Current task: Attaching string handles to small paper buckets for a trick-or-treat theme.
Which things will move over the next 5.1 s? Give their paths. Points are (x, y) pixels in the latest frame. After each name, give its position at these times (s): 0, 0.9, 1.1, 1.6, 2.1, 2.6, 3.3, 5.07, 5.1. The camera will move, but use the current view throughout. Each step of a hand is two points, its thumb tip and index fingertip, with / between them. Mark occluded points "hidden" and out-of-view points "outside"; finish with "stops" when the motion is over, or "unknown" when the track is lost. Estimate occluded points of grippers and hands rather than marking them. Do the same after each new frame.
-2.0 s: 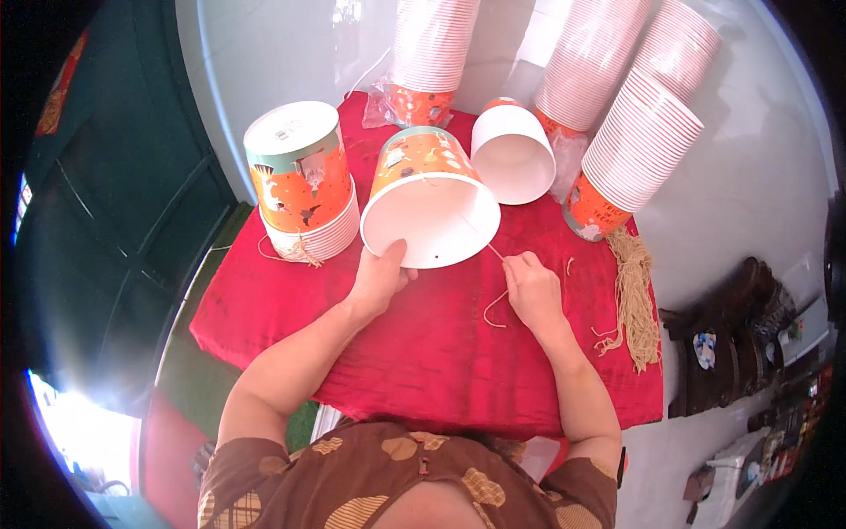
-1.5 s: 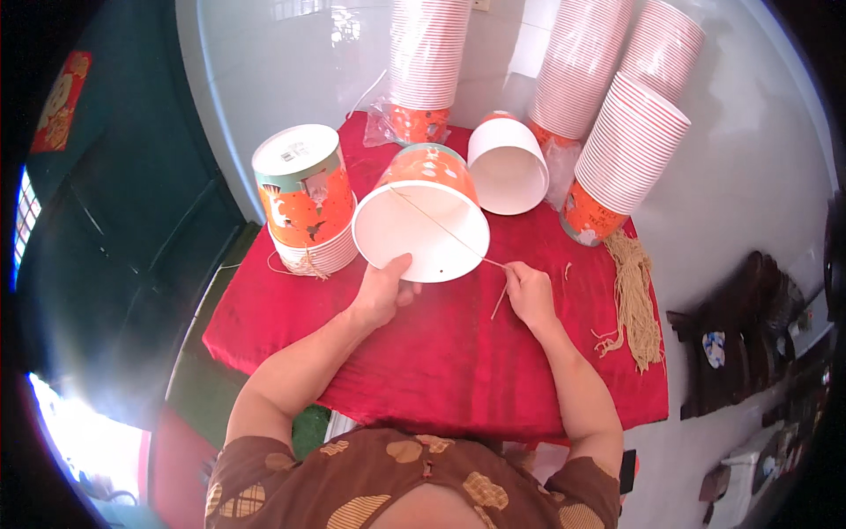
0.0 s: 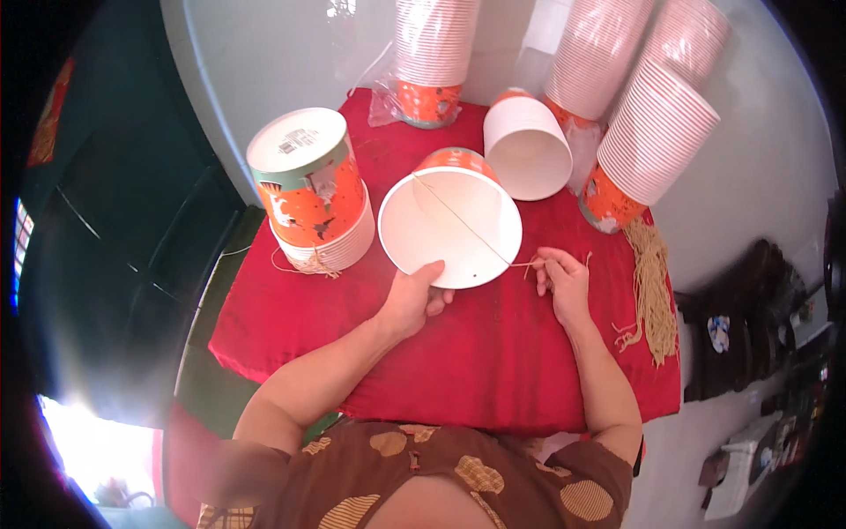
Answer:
orange Halloween paper bucket: (451, 220) (434, 193) (441, 193) (440, 200) (430, 194) (440, 193) (440, 197) (467, 212) (468, 212)
piece of tan string: (489, 246) (445, 258) (449, 256) (454, 270) (445, 260) (447, 271) (441, 277) (460, 280) (459, 280)
left hand: (440, 262)/(448, 266) (442, 234)/(463, 237) (450, 240)/(474, 251) (444, 241)/(469, 255) (440, 232)/(470, 240) (445, 236)/(476, 243) (440, 241)/(465, 264) (453, 257)/(474, 294) (453, 256)/(475, 294)
right hand: (547, 260)/(538, 251) (530, 248)/(524, 238) (537, 244)/(529, 236) (536, 248)/(531, 239) (512, 268)/(503, 245) (503, 276)/(492, 261) (498, 276)/(496, 280) (493, 288)/(497, 291) (493, 288)/(497, 290)

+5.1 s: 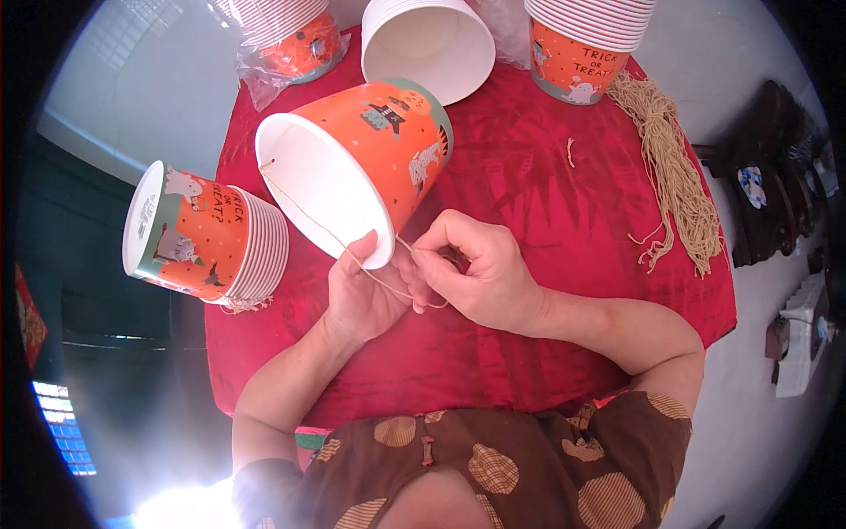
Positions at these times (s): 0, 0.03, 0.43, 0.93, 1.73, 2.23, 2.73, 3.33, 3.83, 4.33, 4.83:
orange Halloween paper bucket: (354, 165) (354, 165) (352, 167) (360, 158) (348, 162) (337, 189) (336, 192) (331, 193) (342, 186) stops
piece of tan string: (368, 270) (368, 270) (362, 262) (372, 246) (411, 232) (397, 230) (403, 229) (393, 234) (409, 250) (412, 253) (414, 262)
left hand: (364, 229)/(406, 269) (364, 229)/(407, 269) (365, 227)/(418, 243) (366, 216)/(400, 216) (399, 233)/(400, 232) (383, 224)/(385, 219) (396, 224)/(397, 226) (384, 228)/(389, 227) (398, 255)/(391, 258) (410, 270)/(403, 269) (417, 268)/(410, 267)
right hand: (421, 258)/(428, 260) (422, 258)/(428, 260) (425, 242)/(426, 250) (429, 208)/(434, 228) (415, 200)/(423, 219) (409, 217)/(411, 232) (407, 221)/(407, 233) (413, 225)/(414, 205) (422, 228)/(429, 228) (424, 239)/(436, 255) (426, 245)/(424, 265)

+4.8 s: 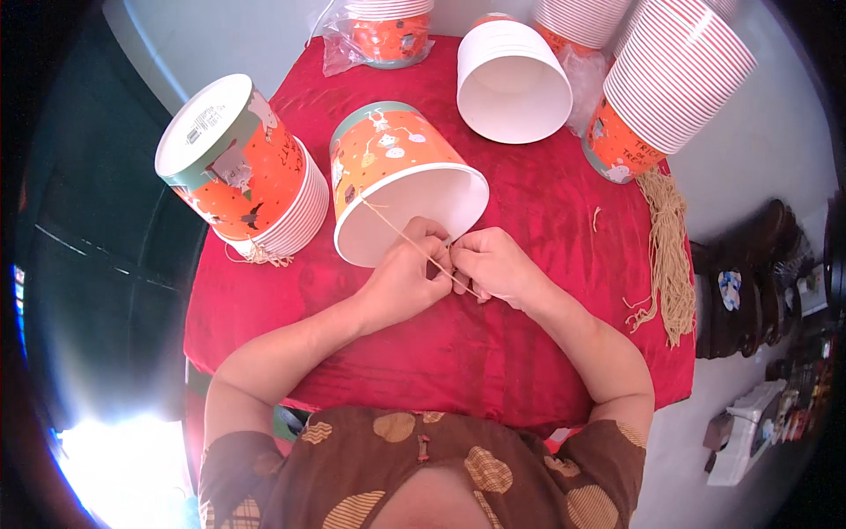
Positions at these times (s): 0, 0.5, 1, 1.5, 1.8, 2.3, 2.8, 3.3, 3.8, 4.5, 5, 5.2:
orange Halloween paper bucket: (406, 181) (401, 184) (394, 185) (390, 185) (393, 184) (390, 183) (390, 183) (390, 183) (385, 185) stops
piece of tan string: (443, 270) (440, 267) (434, 270) (430, 259) (431, 253) (425, 266) (420, 274) (404, 291) (401, 293) (389, 319) stops
left hand: (445, 276)/(439, 273) (430, 254)/(429, 256) (440, 253)/(433, 259) (436, 257)/(429, 258) (442, 264)/(439, 264) (446, 252)/(443, 259) (444, 256)/(444, 257) (445, 254)/(443, 255) (443, 251)/(439, 254) (423, 272)/(424, 271) stops
right hand: (457, 258)/(449, 275) (459, 263)/(454, 275) (451, 275)/(452, 281) (460, 260)/(455, 269) (454, 274)/(449, 283) (421, 347)/(413, 301) (426, 324)/(430, 309) (421, 362)/(419, 352) (451, 276)/(467, 275) (451, 285)/(454, 279) (455, 288)/(457, 287) (458, 294)/(461, 293)

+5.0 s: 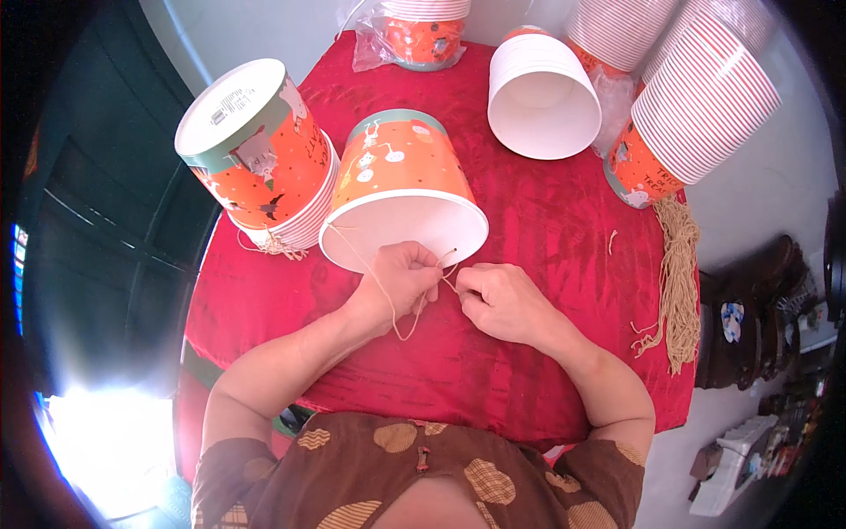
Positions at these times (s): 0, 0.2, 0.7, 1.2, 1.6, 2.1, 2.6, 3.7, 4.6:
right hand: (469, 297)/(471, 297) (471, 304)/(474, 303) (456, 297)/(465, 286) (462, 290)/(470, 289) (456, 286)/(476, 279) (463, 285)/(469, 282) (461, 272)/(469, 268) (454, 264)/(460, 259) (456, 269)/(466, 271)

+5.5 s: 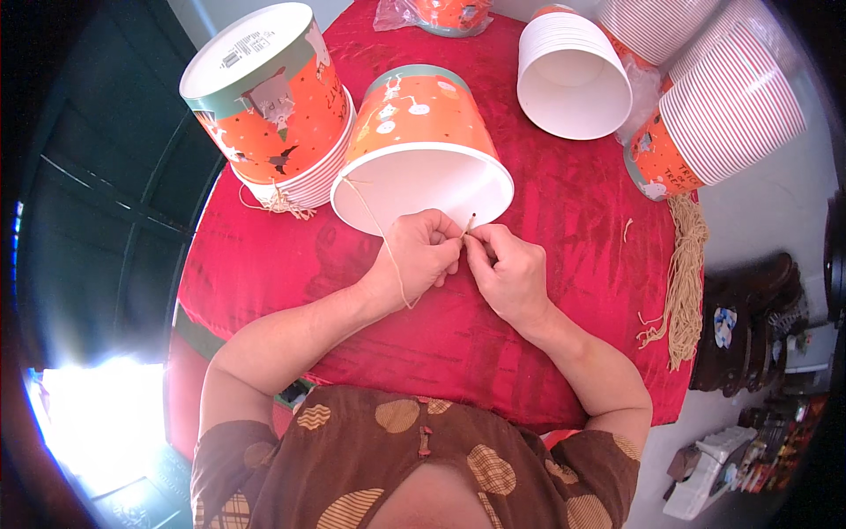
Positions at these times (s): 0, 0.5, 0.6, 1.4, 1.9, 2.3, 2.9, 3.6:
right hand: (470, 240)/(479, 240) (469, 237)/(478, 243) (470, 236)/(477, 241) (476, 242)/(479, 240) (470, 236)/(474, 235) (471, 235)/(469, 225) (470, 241)/(466, 228) (469, 240)/(472, 241)

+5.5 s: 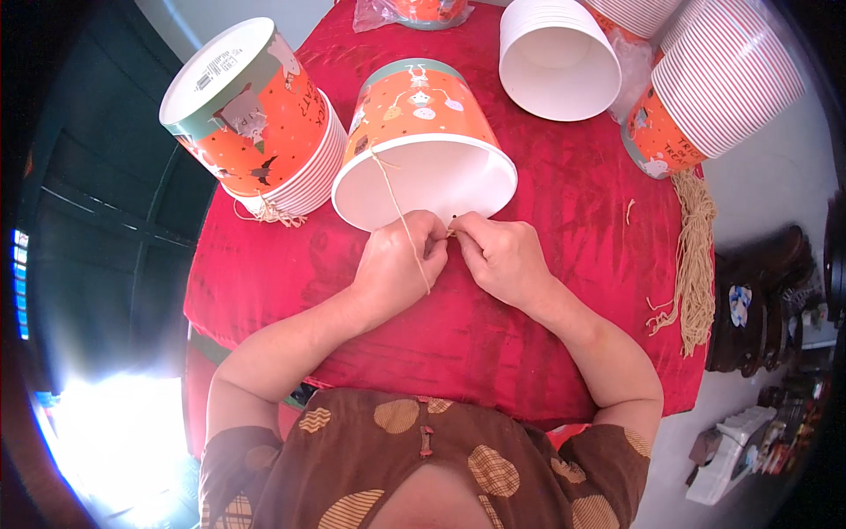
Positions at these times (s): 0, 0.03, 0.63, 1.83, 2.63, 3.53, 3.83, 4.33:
piece of tan string: (424, 279) (424, 279) (427, 282) (432, 275) (437, 271) (435, 258) (429, 258) (426, 247)
left hand: (436, 243)/(435, 234) (436, 244)/(435, 234) (440, 245)/(437, 238) (431, 255)/(429, 256) (440, 263)/(434, 269) (422, 238)/(428, 244) (415, 230)/(427, 237) (437, 238)/(446, 260)
right hand: (466, 235)/(460, 230) (467, 235)/(461, 231) (464, 241)/(461, 235) (473, 237)/(465, 229) (472, 237)/(464, 229) (473, 239)/(465, 231) (441, 280)/(456, 266) (452, 265)/(455, 261)

